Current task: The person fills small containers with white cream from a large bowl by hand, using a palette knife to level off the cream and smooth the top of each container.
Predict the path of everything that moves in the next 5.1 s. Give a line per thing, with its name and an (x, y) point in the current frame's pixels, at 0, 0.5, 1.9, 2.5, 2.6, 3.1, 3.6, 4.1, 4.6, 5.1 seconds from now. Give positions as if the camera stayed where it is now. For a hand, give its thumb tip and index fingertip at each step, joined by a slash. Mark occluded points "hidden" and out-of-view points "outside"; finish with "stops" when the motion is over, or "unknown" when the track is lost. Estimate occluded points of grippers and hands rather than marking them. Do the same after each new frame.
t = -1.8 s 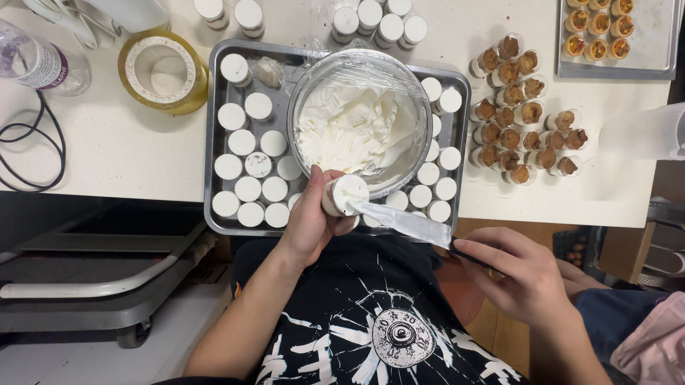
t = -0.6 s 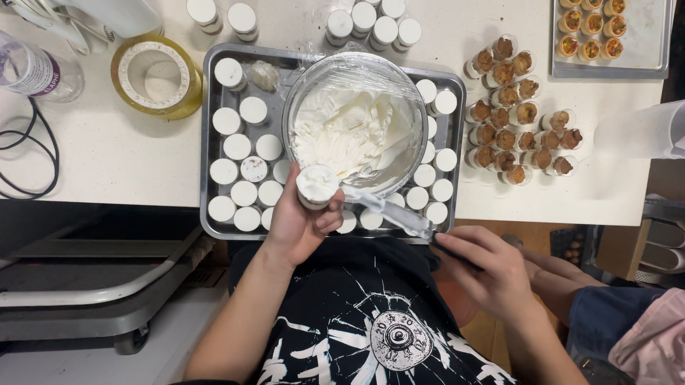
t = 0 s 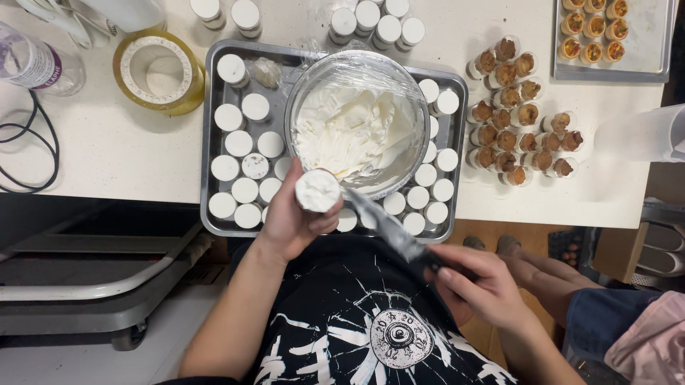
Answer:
black-handled knife: (405, 244) (400, 239) (406, 213) (397, 218) (404, 214) (418, 207) (433, 227) (397, 252) (412, 205) (437, 232)
small cup topped with white cream: (318, 191) (331, 194) (340, 185) (342, 188) (342, 188) (326, 177) (363, 196) (362, 194) (342, 190) (336, 180)
left hand: (293, 157)/(329, 190) (304, 160)/(341, 182) (308, 163)/(347, 191) (311, 163)/(352, 188) (311, 164)/(352, 187) (298, 157)/(335, 183) (339, 161)/(374, 195) (338, 164)/(370, 198) (318, 161)/(352, 183) (310, 159)/(342, 183)
right hand: (441, 275)/(425, 253) (424, 267)/(418, 238) (428, 253)/(429, 228) (420, 255)/(419, 232) (426, 255)/(427, 231) (431, 243)/(428, 224) (452, 271)/(453, 246) (433, 287)/(427, 262) (438, 249)/(433, 224) (457, 273)/(451, 250)

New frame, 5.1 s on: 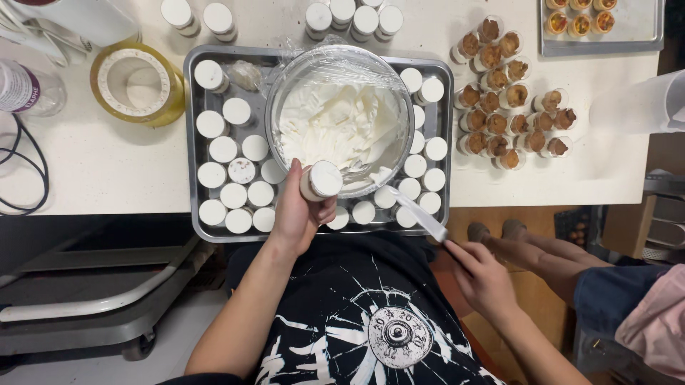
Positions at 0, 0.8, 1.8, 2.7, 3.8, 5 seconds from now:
black-handled knife: (431, 225) (390, 215) (417, 211) (413, 216) (425, 205) (397, 224)
small cup topped with white cream: (322, 181) (345, 196) (316, 179) (321, 190) (330, 193) (345, 194)
left hand: (294, 161)/(328, 182) (324, 167)/(354, 190) (299, 160)/(326, 185) (291, 166)/(322, 179) (307, 167)/(341, 193) (319, 166)/(350, 185)
right hand: (455, 265)/(447, 242) (413, 248)/(409, 221) (432, 246)/(428, 227) (456, 248)/(443, 227) (450, 250)/(448, 229) (426, 261)/(418, 236)

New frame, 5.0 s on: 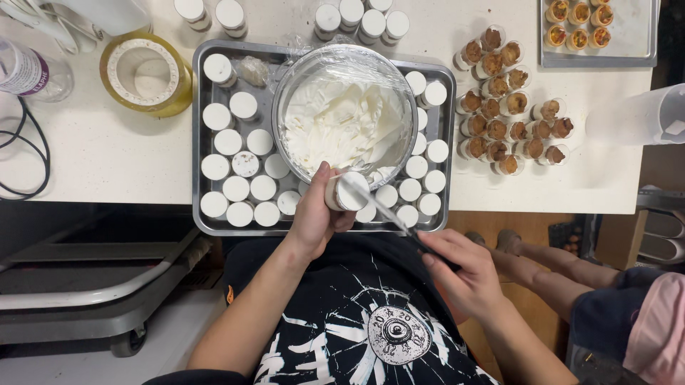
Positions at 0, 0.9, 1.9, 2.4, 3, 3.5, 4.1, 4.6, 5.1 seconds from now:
black-handled knife: (398, 222) (400, 223) (426, 213) (409, 210) (407, 198) (391, 211) (400, 201) (379, 222) (475, 207)
small cup topped with white cream: (348, 191) (340, 192) (347, 201) (321, 193) (349, 172) (342, 181) (340, 174) (341, 195) (355, 197)
left hand: (324, 163)/(353, 183) (322, 166)/(352, 197) (324, 170)/(353, 186) (292, 170)/(322, 179) (324, 179)/(341, 158) (336, 204)/(327, 166) (335, 196)/(325, 161) (321, 171)/(353, 189) (332, 169)/(363, 196)
right hand: (426, 260)/(419, 235) (442, 257)/(421, 235) (451, 253)/(437, 234) (426, 236)/(419, 234) (424, 250)/(420, 217) (413, 269)/(404, 228) (421, 258)/(412, 217) (400, 263)/(402, 231) (419, 245)/(434, 242)

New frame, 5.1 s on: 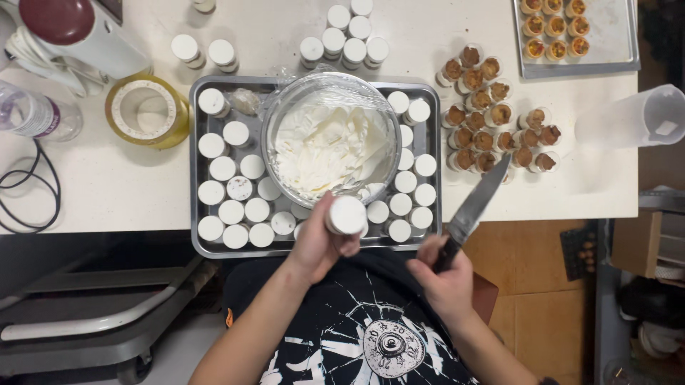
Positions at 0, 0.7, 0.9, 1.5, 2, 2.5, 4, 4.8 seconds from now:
black-handled knife: (464, 219) (444, 198) (446, 192) (464, 113) (493, 159) (523, 176) (397, 176) (369, 212)
small cup topped with white cream: (346, 216) (387, 233) (390, 236) (432, 138) (417, 142) stops
small cup with brown pastry: (495, 176) (495, 176) (495, 176) (495, 176) (495, 176) (496, 177) (308, 227) (286, 217)
left hand: (323, 191)/(354, 214) (370, 207)/(394, 229) (373, 210)/(396, 230) (369, 214)/(395, 228) (362, 213)/(389, 230) (364, 217)/(386, 235) (293, 213)/(313, 209) (258, 205)/(297, 205)
right hand: (413, 260)/(429, 256) (390, 255)/(427, 208) (390, 257)/(427, 208) (422, 147)/(464, 120) (450, 177)/(463, 174) (481, 180)/(504, 179) (417, 175)/(413, 167) (396, 243)/(386, 229)

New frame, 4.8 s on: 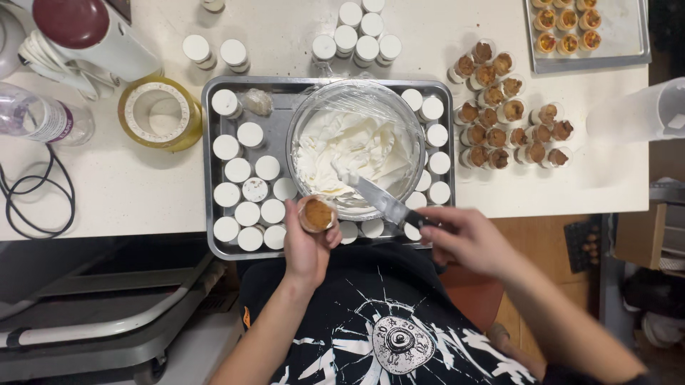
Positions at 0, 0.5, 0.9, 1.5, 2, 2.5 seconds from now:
black-handled knife: (391, 206) (397, 232) (440, 228) (357, 163) (391, 198) (397, 218)
small cup with brown pastry: (316, 214) (340, 209) (313, 204) (302, 216) (310, 211) (346, 200)
left hand: (282, 201)/(320, 201) (315, 190)/(353, 204) (286, 190)/(325, 202) (271, 200)/(309, 199) (280, 197)/(318, 198) (321, 182)/(355, 196)
right hand: (420, 237)/(408, 223) (425, 263)/(417, 246) (469, 263)/(457, 236) (375, 174)/(370, 162) (422, 228)/(409, 210) (421, 254)/(420, 238)

